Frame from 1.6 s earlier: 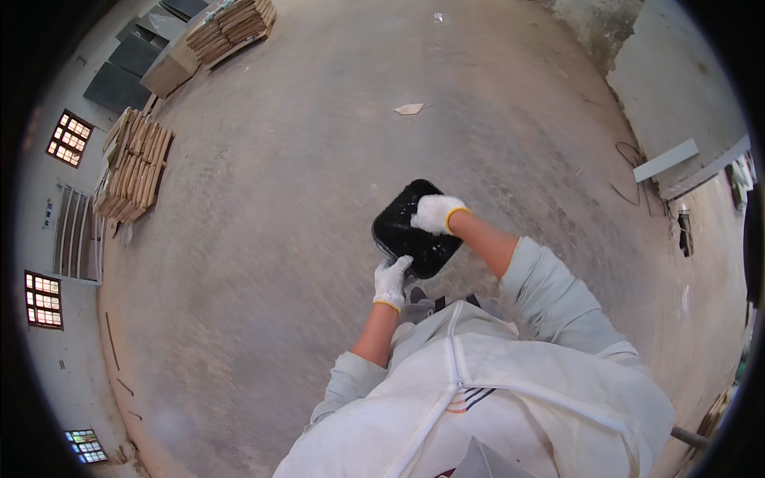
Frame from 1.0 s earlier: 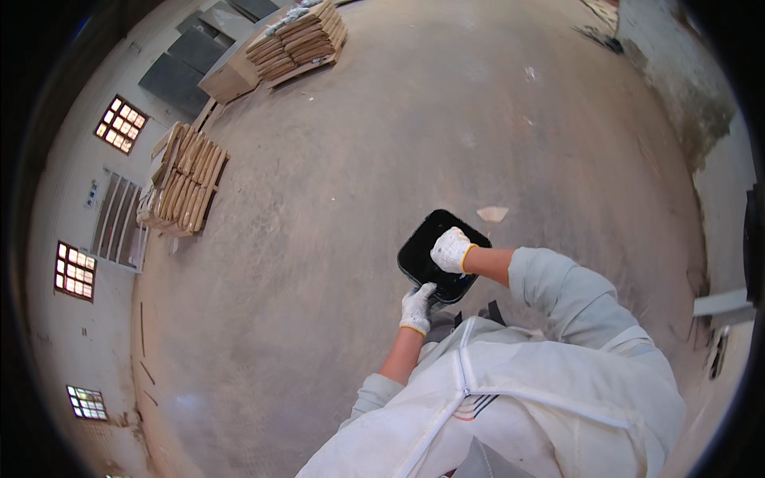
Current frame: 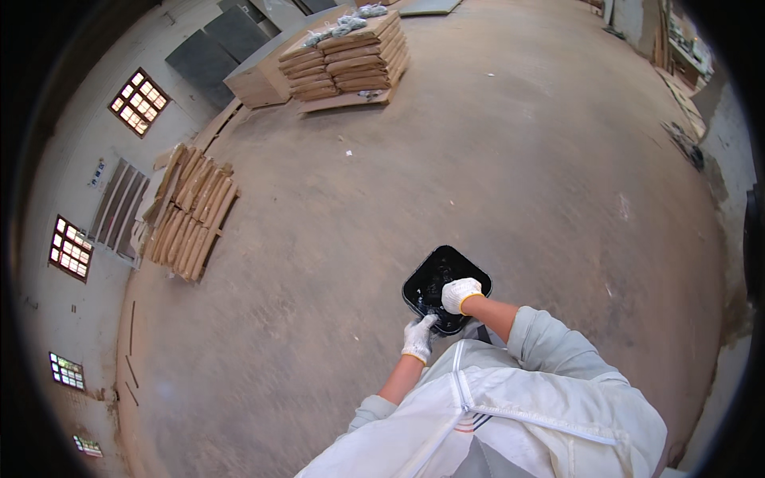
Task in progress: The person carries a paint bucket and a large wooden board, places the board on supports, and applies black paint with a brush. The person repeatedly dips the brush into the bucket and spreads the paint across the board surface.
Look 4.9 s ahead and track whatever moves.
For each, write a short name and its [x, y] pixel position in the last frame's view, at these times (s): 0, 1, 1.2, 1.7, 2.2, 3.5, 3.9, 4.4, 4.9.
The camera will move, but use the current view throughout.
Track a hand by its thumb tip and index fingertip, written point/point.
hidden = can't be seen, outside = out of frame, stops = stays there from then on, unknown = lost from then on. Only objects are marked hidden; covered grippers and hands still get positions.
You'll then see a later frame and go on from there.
black square paint bucket: [443, 289] [332, 133] [320, 124] [303, 104] [285, 89] [285, 45] stops
small paint brush: [440, 298] [330, 134] [313, 120] [301, 107] [284, 89] [285, 43] [291, 41] stops
left hand: [435, 315]/[435, 314] [331, 149]/[333, 153] [320, 138]/[322, 142] [303, 114]/[305, 119] [284, 97]/[285, 101] [286, 47]/[288, 49] [288, 47]/[291, 49] [271, 68]/[272, 70] [252, 117]/[252, 118]
right hand: [450, 302]/[452, 301] [332, 134]/[336, 137] [316, 117]/[319, 121] [305, 103]/[306, 107] [288, 86]/[290, 88] [285, 42]/[288, 42] [291, 42]/[294, 42] stops

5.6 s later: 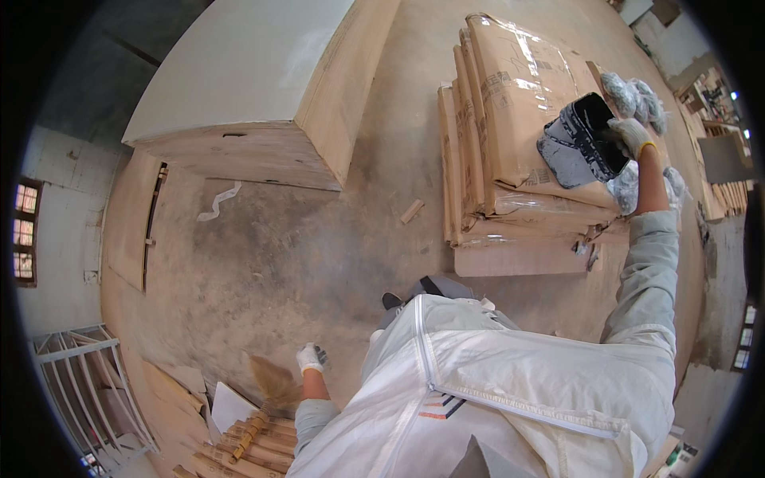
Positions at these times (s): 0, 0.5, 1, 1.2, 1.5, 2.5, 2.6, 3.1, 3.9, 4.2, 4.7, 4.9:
small paint brush: [607, 136] [600, 142] [592, 139] [595, 136] [595, 136] [597, 136] [595, 139] [587, 148] [603, 140] [600, 148] [598, 150] [594, 160]
left hand: [312, 342]/[311, 342] [281, 161]/[276, 156] [290, 114]/[281, 93] stops
right hand: [608, 121]/[613, 137] [606, 141]/[610, 150] [597, 148]/[600, 153] [599, 144]/[602, 150] [600, 144]/[604, 149] [606, 141]/[610, 148] [601, 144]/[605, 149] [595, 153]/[597, 160] [619, 145]/[620, 152] [613, 152]/[617, 154] [605, 154]/[607, 159] [599, 159]/[603, 162]

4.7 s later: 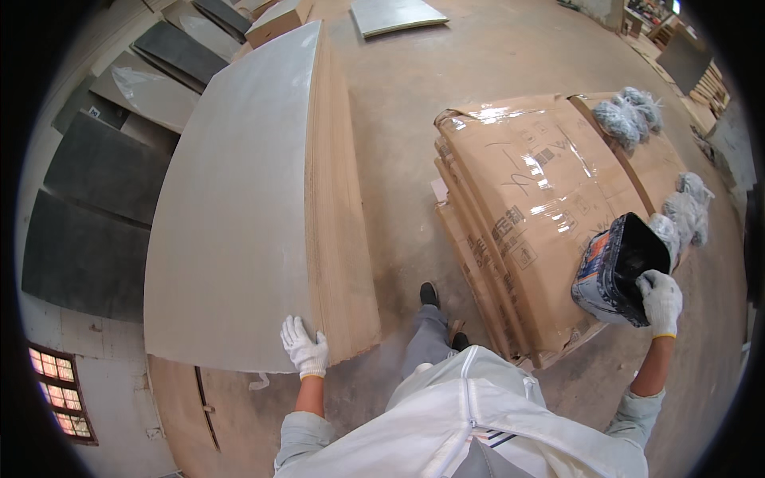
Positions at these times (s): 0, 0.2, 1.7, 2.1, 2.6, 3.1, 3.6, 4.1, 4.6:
large wooden board with one gray face: [233, 197] [233, 197] [233, 197] [240, 236] [230, 235] [222, 228] [210, 228] [200, 236] [198, 253]
left hand: [318, 335]/[296, 318] [318, 334]/[295, 317] outside [346, 470]/[350, 469] [234, 395]/[233, 390] [198, 350]/[202, 344] [186, 361]/[190, 364] [178, 356]/[181, 360] [184, 364]/[186, 368]
right hand: [643, 282]/[645, 280] [638, 288]/[641, 285] [350, 367]/[352, 354] [340, 342]/[353, 330] [360, 326]/[366, 337] [327, 346]/[329, 351] [285, 393]/[289, 400] [281, 397]/[284, 400] [225, 398]/[227, 399]

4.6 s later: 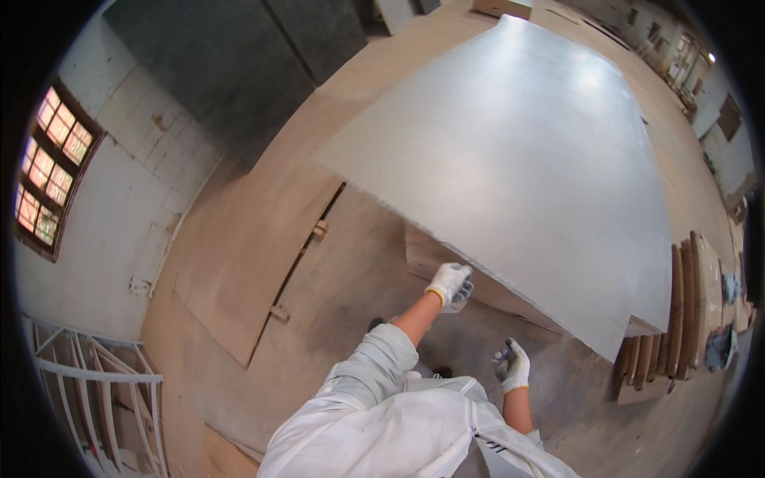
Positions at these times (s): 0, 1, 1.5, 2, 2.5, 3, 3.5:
large wooden board with one gray face: [520, 155] [426, 93] [457, 84] [480, 54] [490, 51] [453, 54] [405, 31]
left hand: [470, 267]/[470, 274] [276, 243]/[279, 245] [343, 132]/[343, 137] [466, 85]/[469, 95] [476, 71]/[480, 77] [382, 71]/[384, 80] [408, 46]/[412, 52]
right hand: [513, 340]/[510, 341] [468, 239]/[467, 253] [414, 242]/[417, 269] [320, 226]/[328, 236] [373, 168]/[378, 177] [288, 233]/[296, 248] [340, 136]/[347, 142]

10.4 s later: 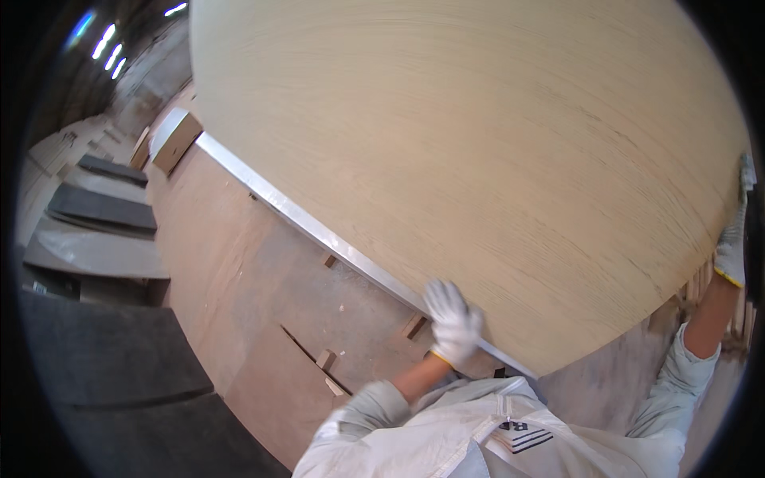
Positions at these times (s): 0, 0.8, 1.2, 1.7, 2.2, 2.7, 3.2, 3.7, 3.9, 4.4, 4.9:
large wooden board with one gray face: [454, 149] [468, 142] [466, 148] [462, 142] [480, 138] [549, 93] [531, 82] [536, 71] [527, 57] stops
left hand: [480, 302]/[451, 273] [500, 336]/[468, 329] [500, 340]/[471, 333] [481, 347]/[457, 343] [535, 268]/[516, 262] [612, 158]/[604, 138] [598, 143]/[590, 128] [602, 143]/[593, 130] [599, 138]/[593, 132] [596, 92]/[591, 92] [593, 111]/[587, 114]
right hand: [739, 156]/[733, 141] [634, 190]/[641, 179] [588, 312]/[589, 305] [592, 270]/[588, 262] [636, 225]/[630, 223] [629, 153]/[623, 153] [591, 131]/[585, 133] [596, 127]/[590, 131] [610, 107]/[605, 108] [615, 43]/[612, 47] [607, 44]/[602, 48]

